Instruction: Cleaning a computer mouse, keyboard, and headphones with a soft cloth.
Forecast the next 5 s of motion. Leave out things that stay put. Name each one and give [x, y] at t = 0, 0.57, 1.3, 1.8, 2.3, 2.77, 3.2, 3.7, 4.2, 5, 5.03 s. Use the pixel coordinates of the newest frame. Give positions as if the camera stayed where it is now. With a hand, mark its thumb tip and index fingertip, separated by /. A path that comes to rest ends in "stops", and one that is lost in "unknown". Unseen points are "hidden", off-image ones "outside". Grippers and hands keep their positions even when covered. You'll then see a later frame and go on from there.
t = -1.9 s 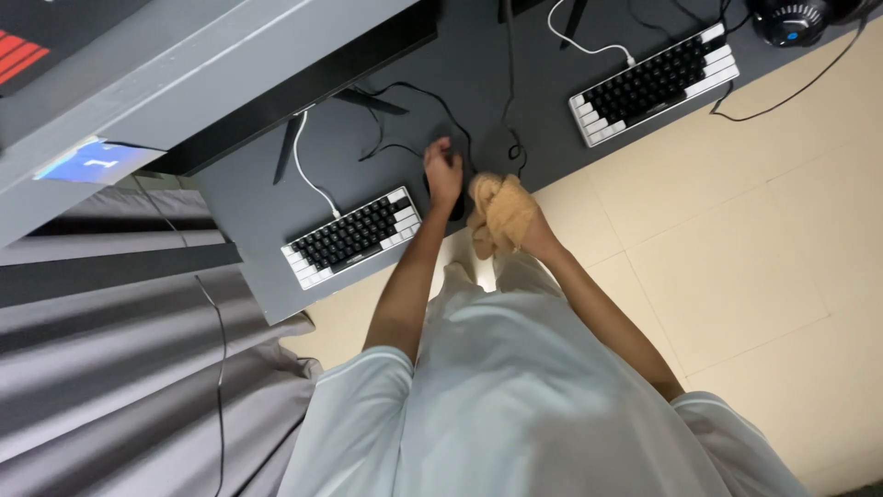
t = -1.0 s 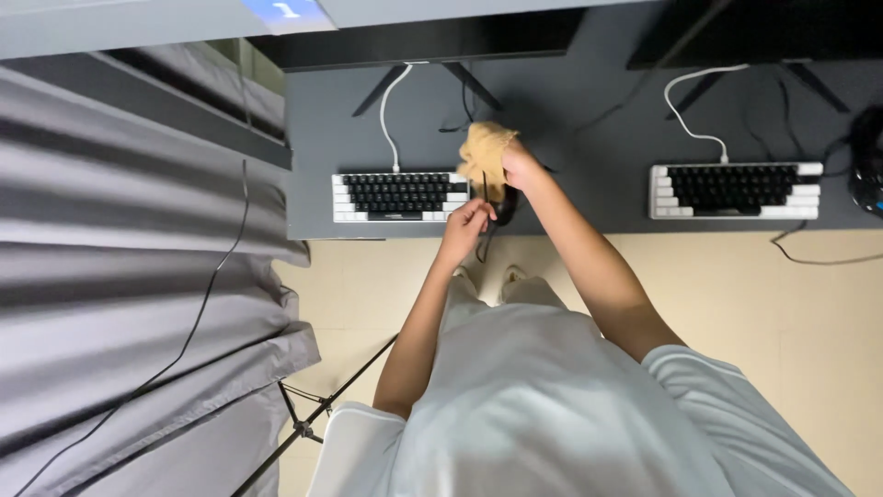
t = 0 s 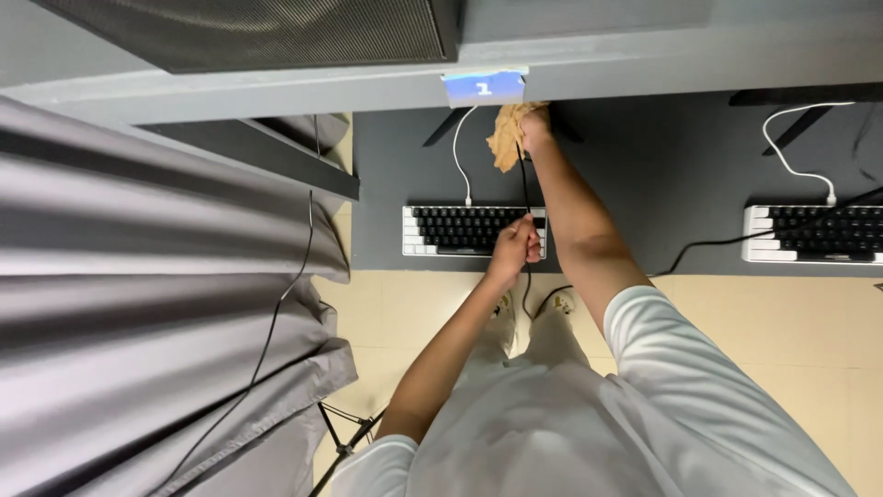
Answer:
tan cleaning cloth: [509, 134] [527, 184] [569, 287] [660, 325] [693, 314] [695, 225] [728, 214] [730, 268] [793, 240] [771, 204] [767, 207]
black headphone cable: [528, 214] [534, 243] [546, 236] [618, 281] [654, 228] [626, 241] [598, 229] [733, 239] [667, 245] [816, 179] [810, 177]
left hand: [529, 215]/[529, 235] [499, 204]/[504, 202] [555, 246]/[559, 249] [615, 276]/[612, 273] [650, 230]/[641, 220] [593, 242]/[600, 226] [539, 231]/[543, 226] [666, 269]/[662, 260] [614, 253]/[615, 250] [774, 268]/[780, 252] [765, 265]/[772, 249]
right hand: [495, 93]/[483, 96] [524, 170]/[513, 167] [577, 294]/[576, 283] [659, 330]/[656, 312] [679, 291]/[670, 270] [721, 214]/[720, 198] [736, 204]/[745, 188] [694, 275]/[717, 247] [785, 233]/[824, 194] [770, 192]/[771, 167] [764, 195]/[768, 168]

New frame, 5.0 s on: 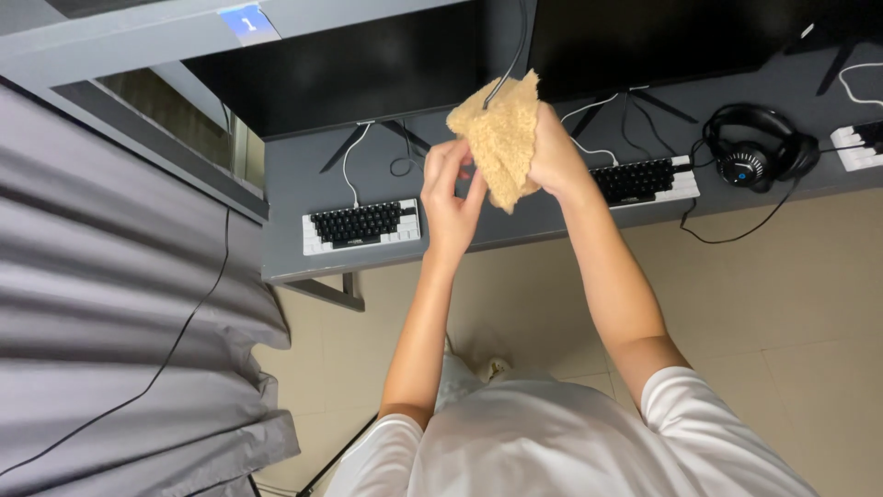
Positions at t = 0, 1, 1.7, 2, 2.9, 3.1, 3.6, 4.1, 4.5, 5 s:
tan cleaning cloth: [499, 135] outside [537, 186] [589, 193] [563, 262] [558, 157] [520, 217] [488, 185] [530, 186] [549, 253]
black headphones with microphone: hidden outside [480, 84] [460, 140] [432, 178] [441, 182] [462, 203] [499, 275] [511, 257] [491, 210]
black headphone cable: [490, 99] [466, 96] [511, 264] [522, 285] [511, 250] [515, 259] [523, 281] [531, 300] [514, 329] [529, 306]
left hand: [482, 157]/[473, 140] [466, 124]/[467, 109] [494, 90]/[510, 51] [458, 138]/[454, 99] [420, 176]/[424, 157] [453, 190]/[470, 173] [435, 184]/[463, 168] [489, 222]/[500, 216] [529, 282]/[519, 253] [498, 251]/[485, 226]
right hand: [491, 126]/[488, 110] outside [516, 108]/[503, 107] [509, 173]/[501, 170] [498, 240]/[495, 223] [494, 218]/[488, 199] [493, 257]/[494, 215] [482, 220]/[487, 182] [509, 213]/[490, 195] [529, 213]/[501, 208]

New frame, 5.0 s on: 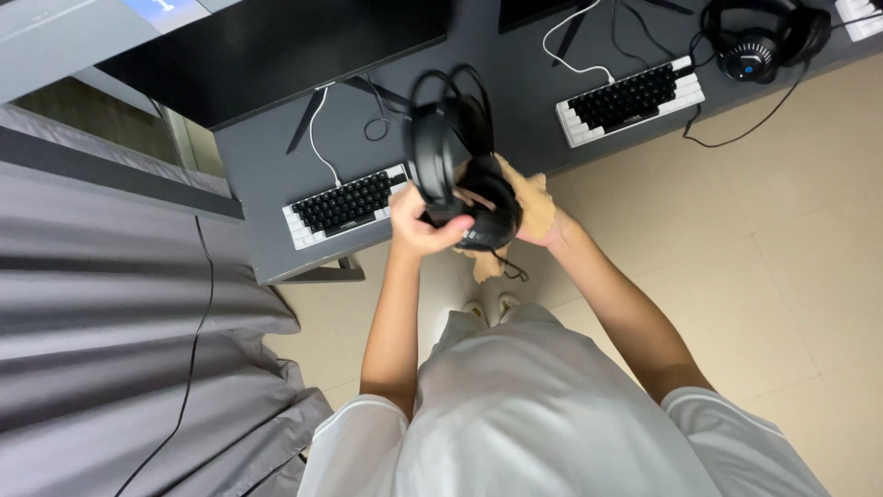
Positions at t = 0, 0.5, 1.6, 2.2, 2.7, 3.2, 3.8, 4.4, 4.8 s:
tan cleaning cloth: [527, 204] [529, 199] [473, 206] [486, 218] [502, 225] [513, 172] [523, 169] [570, 155] [546, 167]
black headphones with microphone: [458, 168] [445, 161] [492, 125] [495, 131] [519, 165] [493, 121] [504, 110] [488, 157] [452, 140]
black headphone cable: [513, 269] [516, 264] hidden hidden hidden [481, 262] [520, 255] hidden hidden
left hand: [472, 217]/[453, 192] [419, 207]/[423, 193] [415, 184]/[407, 155] [432, 189]/[415, 150] [462, 208]/[462, 156] [434, 160]/[442, 141] [439, 159]/[464, 144] [441, 162]/[478, 159] [413, 162]/[431, 153]
right hand: [499, 166]/[469, 164] [526, 162]/[498, 144] [443, 231]/[437, 195] [467, 223]/[465, 200] [523, 176]/[498, 176] [491, 207]/[488, 183] [518, 179]/[514, 157] [590, 127]/[553, 121] [508, 215]/[506, 180]

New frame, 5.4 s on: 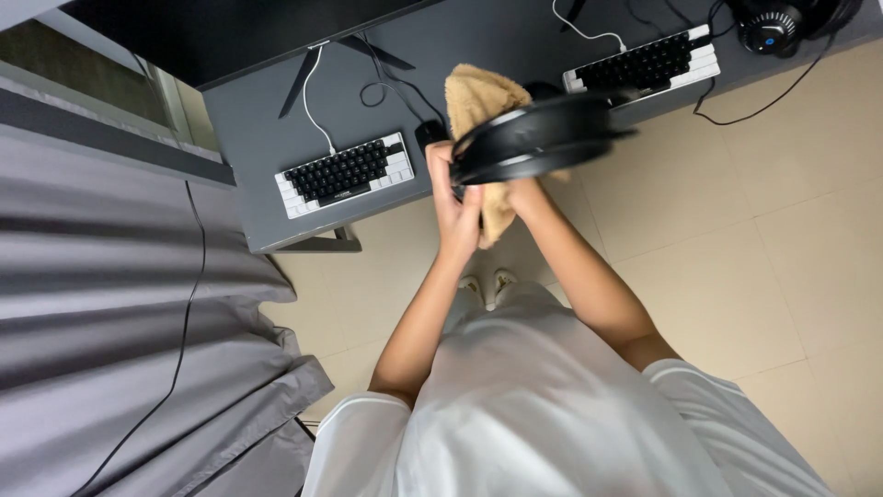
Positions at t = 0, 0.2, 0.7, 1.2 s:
tan cleaning cloth: [483, 117] [469, 201] [477, 204] [496, 209]
left hand: [480, 178]/[465, 151] [455, 160]/[452, 143] [463, 140]/[455, 119] [478, 156]/[472, 134]
right hand: [477, 164]/[476, 145] [463, 173]/[455, 151] [485, 207]/[482, 176] [494, 217]/[482, 205]

